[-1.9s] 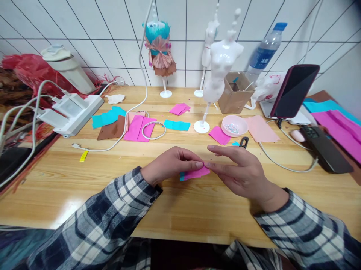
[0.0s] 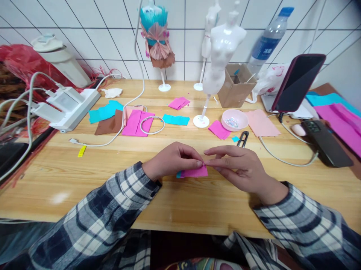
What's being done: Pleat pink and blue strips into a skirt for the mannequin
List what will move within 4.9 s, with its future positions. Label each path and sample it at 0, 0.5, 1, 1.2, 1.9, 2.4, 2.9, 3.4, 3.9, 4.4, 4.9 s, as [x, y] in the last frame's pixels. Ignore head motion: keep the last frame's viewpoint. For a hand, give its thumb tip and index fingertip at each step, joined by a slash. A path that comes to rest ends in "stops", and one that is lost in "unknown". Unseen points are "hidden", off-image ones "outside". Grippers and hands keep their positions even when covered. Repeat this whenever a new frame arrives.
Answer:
layered pink and blue paper strip: [192, 173] [195, 167] [192, 169] [193, 171] [199, 168] [199, 168] [197, 164] [196, 161] [198, 161] [200, 162] [194, 160]
left hand: [203, 166]/[203, 167] [204, 161]/[204, 164] [204, 163]/[202, 164] [204, 165]/[202, 166] [202, 163]/[204, 164] [205, 165]/[205, 166] [194, 160]/[195, 161] [194, 157]/[194, 159] [197, 158]/[194, 160] [196, 162]/[197, 162] [183, 157]/[187, 159]
right hand: [218, 165]/[206, 166] [219, 162]/[205, 162] [218, 166]/[204, 166] [219, 166]/[205, 165] [206, 162]/[203, 159] [206, 164]/[204, 164] [208, 158]/[206, 159] [209, 158]/[204, 155] [211, 156]/[204, 157] [215, 159]/[202, 158] [212, 160]/[202, 162]

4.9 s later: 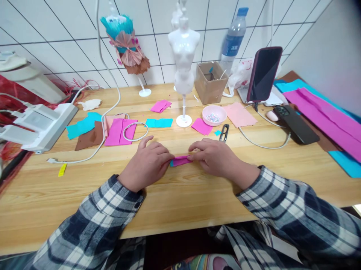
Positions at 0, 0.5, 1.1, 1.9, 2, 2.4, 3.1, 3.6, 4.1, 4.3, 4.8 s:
layered pink and blue paper strip: [180, 160] [181, 161] [181, 161] [179, 155] [177, 152] [183, 156] [184, 160] stops
left hand: [169, 159]/[174, 160] [170, 160]/[170, 165] [171, 165]/[170, 167] [175, 157]/[177, 151] [175, 157]/[176, 144] [176, 159]/[177, 161] [176, 162]/[178, 165] [178, 162]/[177, 164] [180, 159]/[174, 160] [180, 159]/[174, 160] [180, 158]/[177, 154]
right hand: [198, 157]/[189, 161] [198, 156]/[190, 160] [187, 155]/[190, 155] [189, 156]/[191, 156] [189, 155]/[191, 155] [190, 157]/[194, 157] [191, 161]/[192, 161] [193, 160]/[193, 162] [195, 158]/[195, 160] stops

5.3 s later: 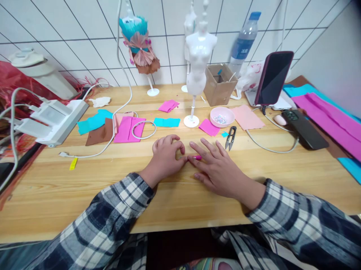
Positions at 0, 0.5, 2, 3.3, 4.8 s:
left hand: [188, 156]/[183, 154] [187, 157]/[182, 155] [186, 158]/[182, 156] [191, 163]/[191, 150] [184, 159]/[184, 160]
right hand: [195, 174]/[187, 159] [206, 173]/[198, 155] [206, 165]/[197, 158] [201, 155]/[200, 158] [199, 158]/[198, 159]

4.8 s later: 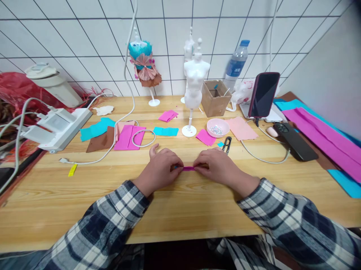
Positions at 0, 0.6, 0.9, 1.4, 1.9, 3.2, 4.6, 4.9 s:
layered pink and blue paper strip: [188, 169] [189, 169] [189, 170] [187, 171] [187, 168] [184, 157] stops
thin white tape roll: [144, 139] [144, 139] [144, 139] [144, 139] [144, 139] hidden [161, 142] [164, 142]
left hand: [181, 167]/[182, 169] [180, 168]/[179, 174] [178, 173]/[182, 176] [182, 172]/[182, 174] [182, 165]/[183, 163] unknown
right hand: [196, 167]/[195, 168] [199, 169]/[200, 172] [206, 174]/[197, 174] [209, 161]/[195, 158] [197, 162]/[195, 163] [199, 153]/[195, 153] [170, 149]/[170, 145] [175, 149]/[175, 151]

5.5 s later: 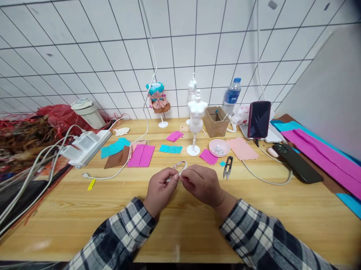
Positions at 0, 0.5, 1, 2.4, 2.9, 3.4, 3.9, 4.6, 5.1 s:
thin white tape roll: [178, 171] [158, 158] stops
left hand: [177, 173]/[178, 178] [163, 163]/[163, 160] [192, 167]/[188, 178] [188, 173]/[188, 176] [188, 173]/[188, 177] [183, 170]/[183, 174] [184, 170]/[185, 175] [185, 173]/[185, 179] [184, 169]/[186, 174]
right hand: [183, 178]/[182, 179] [193, 168]/[192, 172] [192, 167]/[192, 172] [190, 172]/[188, 173] [188, 170]/[188, 173] [186, 173]/[184, 171] [187, 172]/[186, 172] [188, 173]/[189, 174] [201, 155]/[208, 158]

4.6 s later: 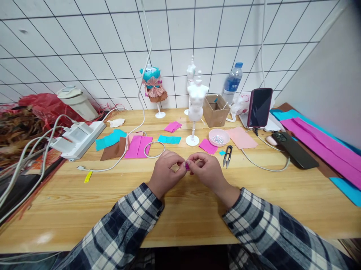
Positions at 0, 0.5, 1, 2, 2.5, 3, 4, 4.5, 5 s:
layered pink and blue paper strip: [188, 167] [188, 167] [188, 167] [188, 167] [188, 167] [188, 167] [188, 167] [192, 167] [190, 178]
left hand: [184, 162]/[184, 168] [182, 158]/[185, 163] [179, 153]/[181, 158] [185, 163]/[189, 162] [186, 162]/[189, 165] [185, 160]/[187, 160] [195, 165]/[196, 159] [195, 166]/[194, 167] [195, 178]/[194, 177]
right hand: [187, 162]/[188, 163] [201, 143]/[208, 147] [218, 99]/[217, 97] [189, 155]/[185, 156] [188, 159]/[189, 161] [189, 158]/[184, 157] [203, 157]/[199, 155] [204, 159]/[200, 158] [202, 173]/[196, 175]

